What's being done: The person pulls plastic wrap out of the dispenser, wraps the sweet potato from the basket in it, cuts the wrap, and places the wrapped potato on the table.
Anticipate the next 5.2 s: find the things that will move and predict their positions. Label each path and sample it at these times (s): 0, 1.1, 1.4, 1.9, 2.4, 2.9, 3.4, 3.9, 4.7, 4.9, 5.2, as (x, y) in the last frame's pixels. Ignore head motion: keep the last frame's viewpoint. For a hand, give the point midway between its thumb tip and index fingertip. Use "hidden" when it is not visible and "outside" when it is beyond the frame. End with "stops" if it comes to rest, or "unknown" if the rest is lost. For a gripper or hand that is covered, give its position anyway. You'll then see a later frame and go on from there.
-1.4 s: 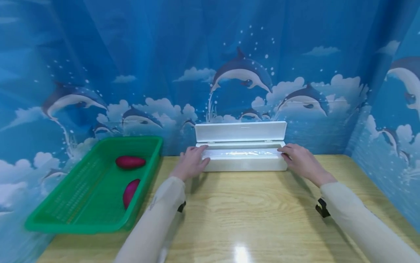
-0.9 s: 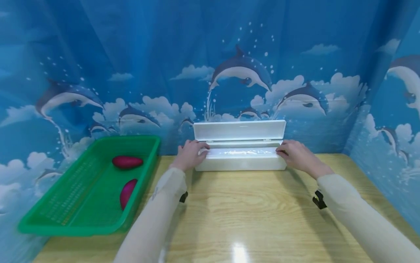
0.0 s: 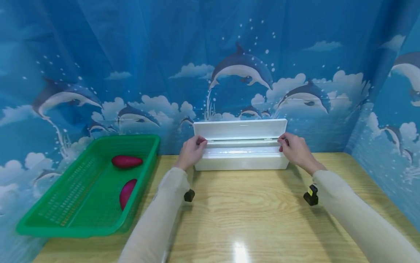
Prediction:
clear plastic wrap sheet: (243, 149) (243, 148) (242, 148) (242, 145) (241, 142) (242, 139) (242, 137) (242, 135) (242, 131) stops
left hand: (206, 141) (208, 143) (207, 141) (206, 135) (204, 130) (203, 125) (202, 123) (201, 119) (200, 112) (200, 110) (199, 108)
right hand: (278, 140) (277, 141) (278, 140) (278, 133) (280, 127) (281, 122) (283, 118) (284, 114) (286, 107) (287, 106) (288, 104)

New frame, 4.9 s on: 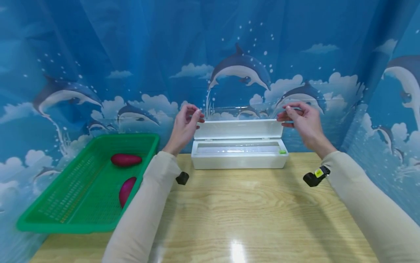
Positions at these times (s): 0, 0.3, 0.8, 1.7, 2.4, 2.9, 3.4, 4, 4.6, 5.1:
clear plastic wrap sheet: (241, 130) (242, 128) (241, 126) (242, 121) (243, 120) (242, 127) (243, 141) (243, 158) (244, 175) (245, 184)
left hand: (199, 110) (199, 108) (198, 104) (196, 98) (194, 98) (192, 110) (190, 131) (193, 161) (203, 190) (206, 202)
right hand: (284, 107) (286, 104) (287, 99) (290, 92) (294, 92) (298, 107) (297, 133) (291, 162) (295, 186) (293, 186)

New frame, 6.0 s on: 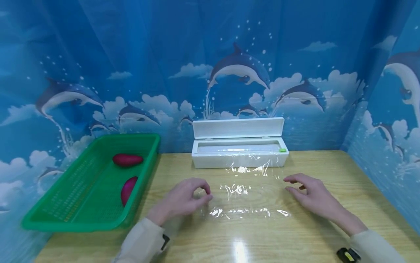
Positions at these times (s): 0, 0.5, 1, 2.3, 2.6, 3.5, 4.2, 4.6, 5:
purple sweet potato: (128, 160) (128, 160) (128, 160) (128, 160) (128, 160) (134, 155) (130, 158) (124, 155) (124, 150)
left hand: (211, 197) (195, 178) (168, 163) (135, 154) (135, 156) (130, 161) (129, 163) (125, 158) (128, 152)
right hand: (285, 186) (273, 193) (272, 200) stops

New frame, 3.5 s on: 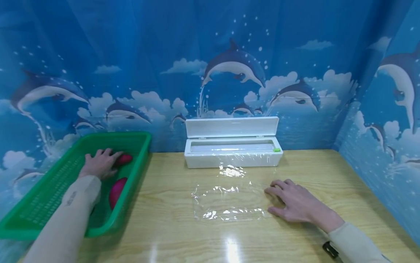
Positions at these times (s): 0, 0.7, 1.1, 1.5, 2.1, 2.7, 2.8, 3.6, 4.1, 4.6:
purple sweet potato: (121, 159) (117, 162) (111, 158) (113, 153) (120, 149) (133, 148) (136, 149) (157, 152) (169, 153) (182, 157)
left hand: (119, 162) (117, 163) (114, 158) (117, 152) (123, 148) (134, 147) (136, 149) (157, 154) (168, 157) (180, 161)

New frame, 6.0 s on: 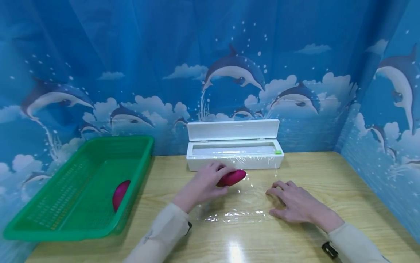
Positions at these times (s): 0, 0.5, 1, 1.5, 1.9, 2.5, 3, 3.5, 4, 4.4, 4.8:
clear plastic wrap sheet: (235, 192) (235, 192) (235, 192) (238, 191) (236, 191) (237, 191) (238, 189) (237, 179) (236, 175) stops
left hand: (232, 180) (239, 180) (238, 181) (237, 181) (206, 208) (198, 215) (199, 204) (199, 186) (198, 174) (198, 172) (197, 170)
right hand: (268, 203) (267, 203) (267, 201) (276, 204) (282, 219) (284, 213) (284, 201) (282, 183) (278, 172) (275, 169) (274, 172)

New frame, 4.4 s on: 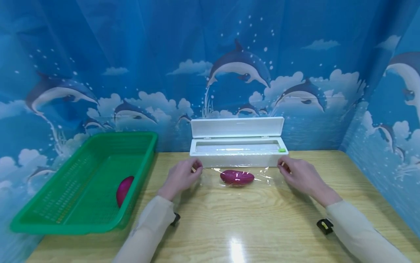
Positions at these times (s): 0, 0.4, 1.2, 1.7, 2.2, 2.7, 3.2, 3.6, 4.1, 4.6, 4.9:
purple sweet potato: (237, 178) (237, 178) (237, 178) (236, 176) (236, 173) (237, 169) (238, 166) (239, 165) (238, 170) stops
clear plastic wrap sheet: (240, 172) (239, 172) (238, 171) (238, 171) (237, 169) (238, 166) (239, 164) (239, 163) (240, 167) (244, 168) (244, 168)
left hand: (201, 169) (200, 167) (219, 174) (227, 176) (228, 175) (227, 169) (231, 166) (231, 165) (230, 170) (240, 161) (259, 148)
right hand: (279, 168) (278, 170) (255, 181) (245, 181) (245, 175) (245, 168) (243, 168) (244, 166) (248, 171) (278, 153) (279, 148)

